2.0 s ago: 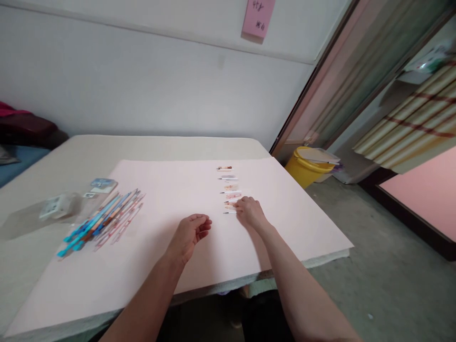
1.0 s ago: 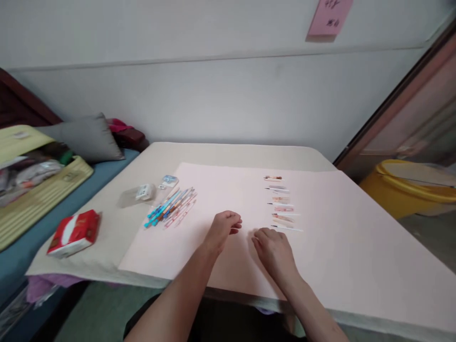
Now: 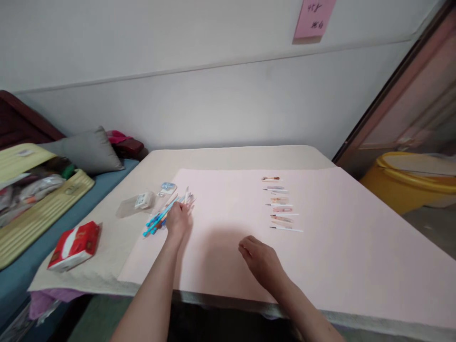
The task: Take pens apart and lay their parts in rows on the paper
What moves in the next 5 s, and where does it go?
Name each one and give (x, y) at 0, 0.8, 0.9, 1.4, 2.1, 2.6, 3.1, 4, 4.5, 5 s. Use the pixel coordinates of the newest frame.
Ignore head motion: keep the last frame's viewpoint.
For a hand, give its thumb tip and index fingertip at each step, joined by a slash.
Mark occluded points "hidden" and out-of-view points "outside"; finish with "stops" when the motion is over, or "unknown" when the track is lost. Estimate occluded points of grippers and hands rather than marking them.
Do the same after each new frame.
pink patterned pen barrel: (187, 198) (239, 229) (239, 228) (241, 229) (245, 232) stops
left hand: (188, 208)/(188, 210) (227, 211)/(230, 212) (227, 211)/(230, 213) (230, 211)/(234, 214) (236, 214)/(241, 216) (239, 216)/(238, 214) stops
right hand: (242, 245)/(239, 250) (247, 233)/(244, 244) (246, 233)/(245, 244) (248, 231)/(244, 243) (247, 234)/(246, 246) stops

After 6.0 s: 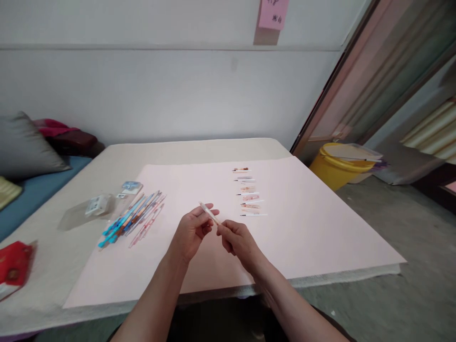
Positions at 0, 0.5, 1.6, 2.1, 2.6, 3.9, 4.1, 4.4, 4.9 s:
pink patterned pen barrel: (217, 223) (216, 224) hidden hidden hidden (223, 230) stops
white pen grip section: (207, 210) (205, 210) (195, 210) (202, 211) (201, 211) (203, 212) (199, 210) (187, 207) (193, 211)
white pen refill with dark tip: hidden hidden (213, 218) (220, 217) (222, 216) (222, 217) (222, 217) (228, 216) (233, 214)
left hand: (209, 213)/(211, 207) (208, 213)/(210, 210) (202, 208)/(202, 211) (210, 211)/(210, 213) (210, 211)/(208, 212) (212, 212)/(213, 213) (204, 208)/(203, 209) (193, 207)/(193, 209) (196, 213)/(195, 218)
right hand: (219, 226)/(219, 237) (219, 227)/(219, 237) (215, 229)/(213, 215) (227, 217)/(225, 214) (230, 216)/(228, 214) (229, 217)/(228, 215) (231, 216)/(230, 214) (236, 216)/(235, 214) (241, 213)/(239, 211)

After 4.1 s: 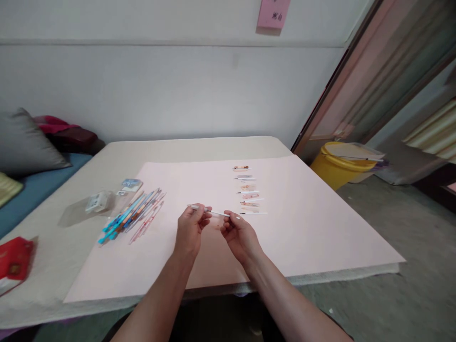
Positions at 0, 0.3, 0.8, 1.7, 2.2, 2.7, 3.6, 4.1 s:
white pen grip section: (198, 207) (186, 205) (192, 209) (192, 208) (192, 210) (193, 205) (208, 202) (216, 205)
white pen refill with dark tip: (222, 215) (228, 214) (232, 212) (232, 212) (231, 214) (230, 213) (222, 210) (223, 211)
left hand: (203, 206)/(203, 206) (192, 205)/(192, 207) (195, 211)/(195, 216) (195, 211)/(193, 216) (195, 211)/(192, 216) (196, 209)/(192, 217) (216, 206)/(214, 213) (224, 214)/(222, 219)
right hand: (230, 214)/(229, 212) (236, 214)/(234, 212) (241, 211)/(239, 209) (240, 212)/(239, 210) (239, 213)/(238, 211) (239, 213)/(237, 211) (229, 215)/(226, 212) (228, 217)/(224, 225)

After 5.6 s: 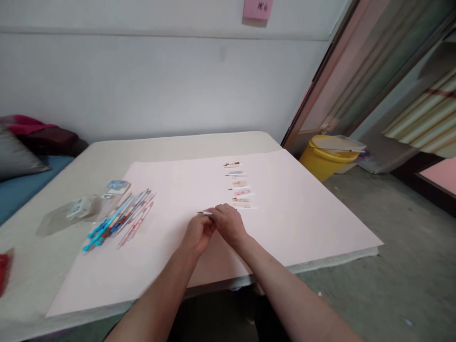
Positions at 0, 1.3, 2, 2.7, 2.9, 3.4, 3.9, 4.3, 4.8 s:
pink patterned pen barrel: (216, 226) (216, 226) (216, 226) (216, 226) (216, 226) (217, 224) (238, 215) (248, 215) (246, 213)
white pen grip section: (205, 213) (245, 220) (245, 222) (246, 220) (245, 222) (245, 222) (245, 222) hidden hidden
white pen refill with dark tip: (211, 214) (249, 221) stops
left hand: (213, 224)/(213, 215) (213, 207)/(215, 204) (213, 206)/(216, 204) (220, 207)/(227, 210) (209, 200)/(212, 201) (209, 220)/(207, 223) (230, 216)/(228, 218) (236, 215)/(235, 215) (231, 214)/(232, 213)
right hand: (213, 215)/(210, 214) (253, 222)/(252, 222) (252, 225)/(250, 224) (252, 221)/(250, 224) (259, 224)/(257, 229) (260, 219)/(256, 218) (268, 217)/(264, 217) (259, 223)/(255, 217) (256, 224)/(251, 218)

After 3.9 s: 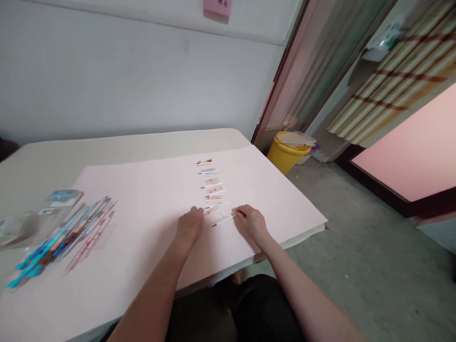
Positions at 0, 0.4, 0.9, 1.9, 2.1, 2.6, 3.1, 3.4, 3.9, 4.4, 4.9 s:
pink patterned pen barrel: (209, 214) (219, 212) (217, 211) (216, 207) (216, 212) (218, 214) (214, 215) stops
pink patterned pen with white grip: hidden hidden hidden hidden hidden hidden hidden hidden hidden (88, 233) (134, 214)
left hand: (202, 215)/(201, 218) (208, 214)/(208, 214) (203, 214)/(204, 212) (204, 218)/(210, 207) (204, 214)/(210, 209) (207, 217)/(211, 216) (198, 218)/(202, 215) (182, 218)/(185, 218) (99, 232)/(103, 233) (101, 228)/(97, 232) (132, 213)/(131, 219)
right hand: (238, 212)/(235, 213) (230, 219)/(226, 214) (228, 220)/(222, 215) (227, 218)/(224, 203) (227, 218)/(224, 203) (225, 216)/(221, 211) (225, 218)/(222, 210) (207, 224)/(205, 220) (178, 232)/(178, 231) (181, 234)/(182, 234) (168, 231)/(164, 234)

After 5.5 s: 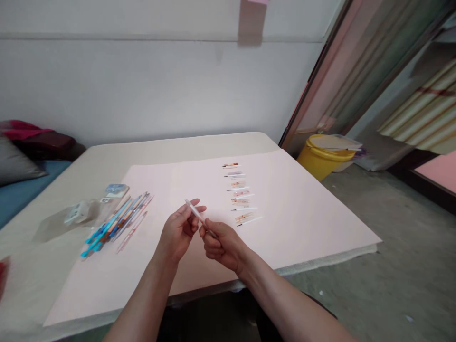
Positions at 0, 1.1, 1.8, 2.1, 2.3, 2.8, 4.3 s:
left hand: (192, 207)/(198, 202) (194, 210)/(195, 203) (193, 209)/(196, 203) (192, 208)/(195, 203) (193, 210)/(195, 202) (192, 208)/(194, 208) (184, 203)/(187, 206)
right hand: (208, 218)/(204, 233) (208, 220)/(205, 235) (208, 220)/(205, 235) (207, 221)/(205, 235) (207, 221)/(205, 236) (207, 221)/(204, 237) (210, 215)/(206, 223)

